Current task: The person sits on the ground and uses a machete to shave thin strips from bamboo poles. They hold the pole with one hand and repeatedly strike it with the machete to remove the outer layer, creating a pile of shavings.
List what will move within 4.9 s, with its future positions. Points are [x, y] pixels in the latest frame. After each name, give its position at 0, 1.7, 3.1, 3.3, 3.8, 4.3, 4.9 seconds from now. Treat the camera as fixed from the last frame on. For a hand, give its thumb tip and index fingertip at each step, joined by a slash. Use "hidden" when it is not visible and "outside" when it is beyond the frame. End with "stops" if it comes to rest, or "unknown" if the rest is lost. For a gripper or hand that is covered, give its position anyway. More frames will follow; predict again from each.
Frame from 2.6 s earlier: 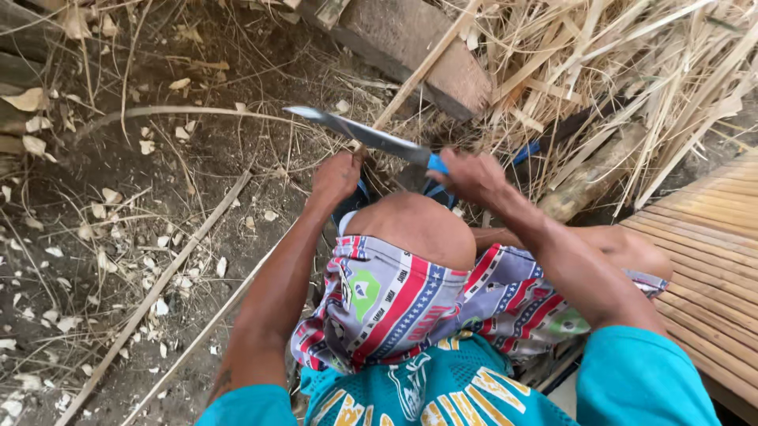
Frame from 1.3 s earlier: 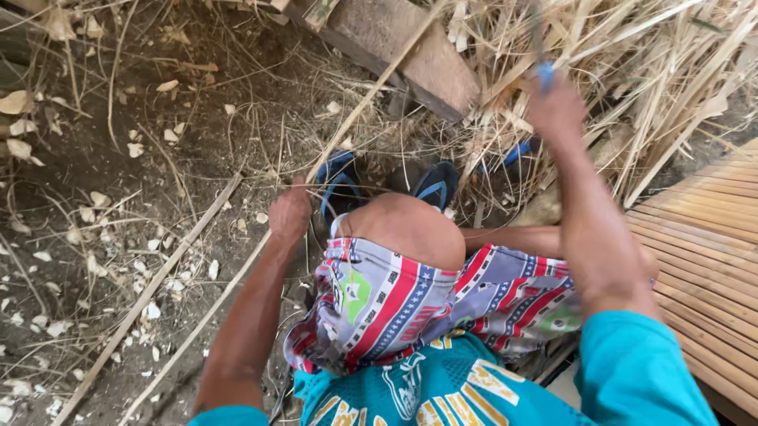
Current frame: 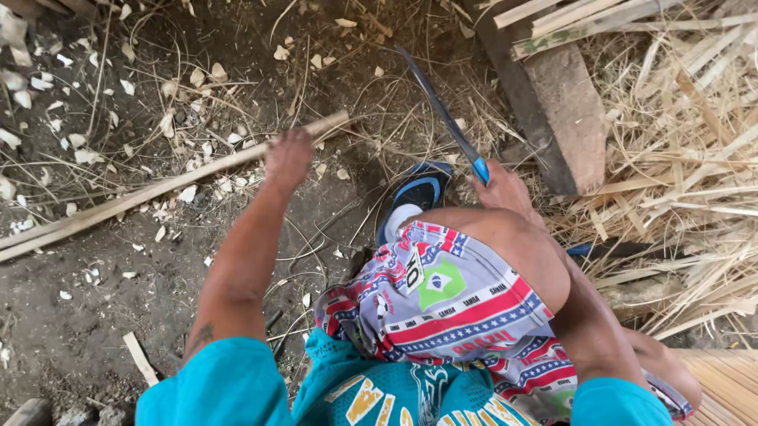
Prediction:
machete with blue handle: [448, 121] outside [612, 164] [601, 158] [622, 155] stops
thin tan bamboo strip: [178, 182] [271, 195] stops
long pale bamboo strip: hidden [619, 22] [619, 22] [619, 22] [619, 22] [628, 27] [640, 38]
bamboo slat with green bark: hidden hidden [686, 57] [686, 57] [686, 57] [686, 57] [656, 56]
right hand: [468, 179]/[485, 177] [673, 266]/[682, 259] [575, 223]/[572, 232] [565, 210]/[564, 216] [575, 208]/[575, 216] stops

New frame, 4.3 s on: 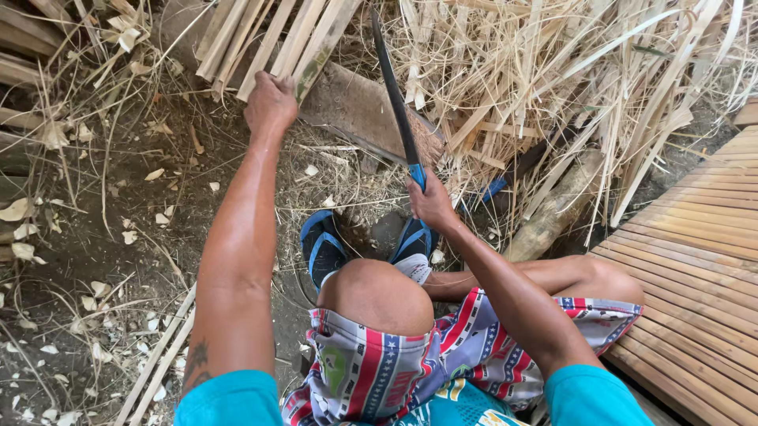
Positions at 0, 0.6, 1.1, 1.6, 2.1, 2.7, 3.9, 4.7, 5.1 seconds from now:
machete with blue handle: [399, 112] [397, 110] [393, 102] [380, 62] [432, 80] [438, 126] [415, 125] [340, 171] [340, 200]
long pale bamboo strip: [297, 38] [305, 43] [330, 34] [320, 34] [350, 51] [353, 139] [331, 213] [347, 190] [351, 213]
bamboo slat with green bark: [324, 50] [319, 46] [332, 28] [280, 229] stops
left hand: [295, 82]/[278, 86] [300, 83]/[292, 94] [319, 99]/[306, 103] [305, 95]/[293, 95] [328, 128]/[312, 137] [318, 234]/[300, 217] [316, 242]/[304, 245] [330, 228]/[330, 246] [333, 244]/[331, 258]
right hand: [405, 179]/[412, 183] [404, 178]/[410, 183] [402, 167]/[407, 173] [394, 126]/[396, 134] [424, 143]/[422, 149] [445, 179]/[457, 164] [438, 190]/[452, 176] [406, 216]/[423, 199] [411, 226]/[430, 211]

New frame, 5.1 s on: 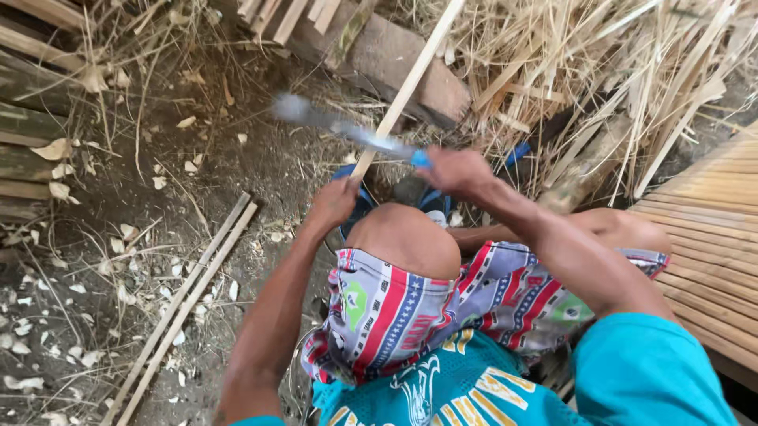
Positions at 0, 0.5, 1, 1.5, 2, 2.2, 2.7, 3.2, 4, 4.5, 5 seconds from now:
machete with blue handle: [361, 135] [457, 47] [422, 59] [352, 151] [438, 69] [421, 93] [381, 125] [366, 136] [385, 105] [362, 133] [375, 114]
long pale bamboo strip: [373, 144] [359, 150] [352, 157] [335, 188] [313, 195] [317, 194] [319, 191] [318, 187] [315, 200] [320, 192] [314, 197]
left hand: [352, 182]/[349, 198] [328, 208]/[326, 219] [343, 206]/[327, 204] [347, 187]/[326, 185] [324, 202]/[311, 202] [326, 201]/[307, 194] [341, 176]/[322, 174] [339, 187]/[315, 188] [322, 209]/[312, 209] [341, 189]/[324, 184] [350, 176]/[333, 171]
right hand: [431, 162]/[450, 150] [484, 96]/[500, 99] [447, 126]/[466, 126] [432, 150]/[449, 144] [455, 133]/[477, 125] [455, 135]/[475, 134] [427, 163]/[446, 152] [437, 159]/[452, 151] [470, 106]/[483, 112] [429, 151]/[448, 144] [435, 154]/[453, 150]

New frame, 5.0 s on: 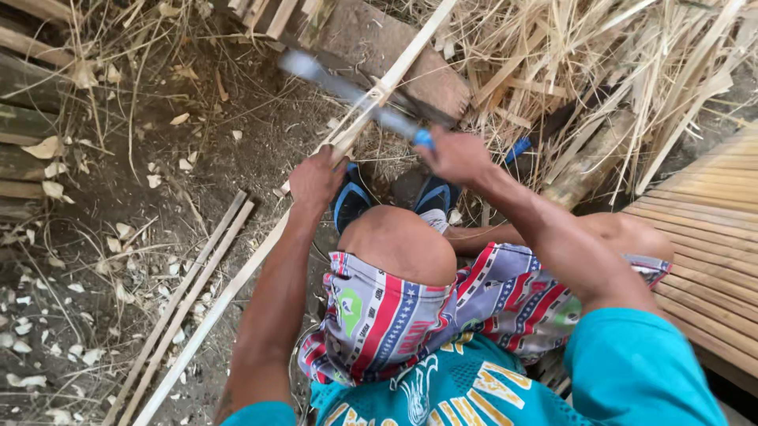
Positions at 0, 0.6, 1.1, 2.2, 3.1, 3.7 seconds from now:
machete with blue handle: [370, 106] [376, 113] [356, 149] [352, 112] [385, 99] [415, 57]
long pale bamboo strip: [308, 192] [319, 192] [317, 199] [315, 187] [331, 167] [341, 165]
left hand: [345, 171]/[328, 165] [349, 170]/[347, 177] [341, 183]/[342, 187] [325, 184]/[325, 196] [355, 148]/[351, 152] [366, 145]/[369, 158]
right hand: [431, 148]/[449, 144] [438, 148]/[457, 142] [422, 160]/[441, 155] [414, 153]/[432, 143] [449, 121]/[468, 122] [460, 112]/[474, 116]

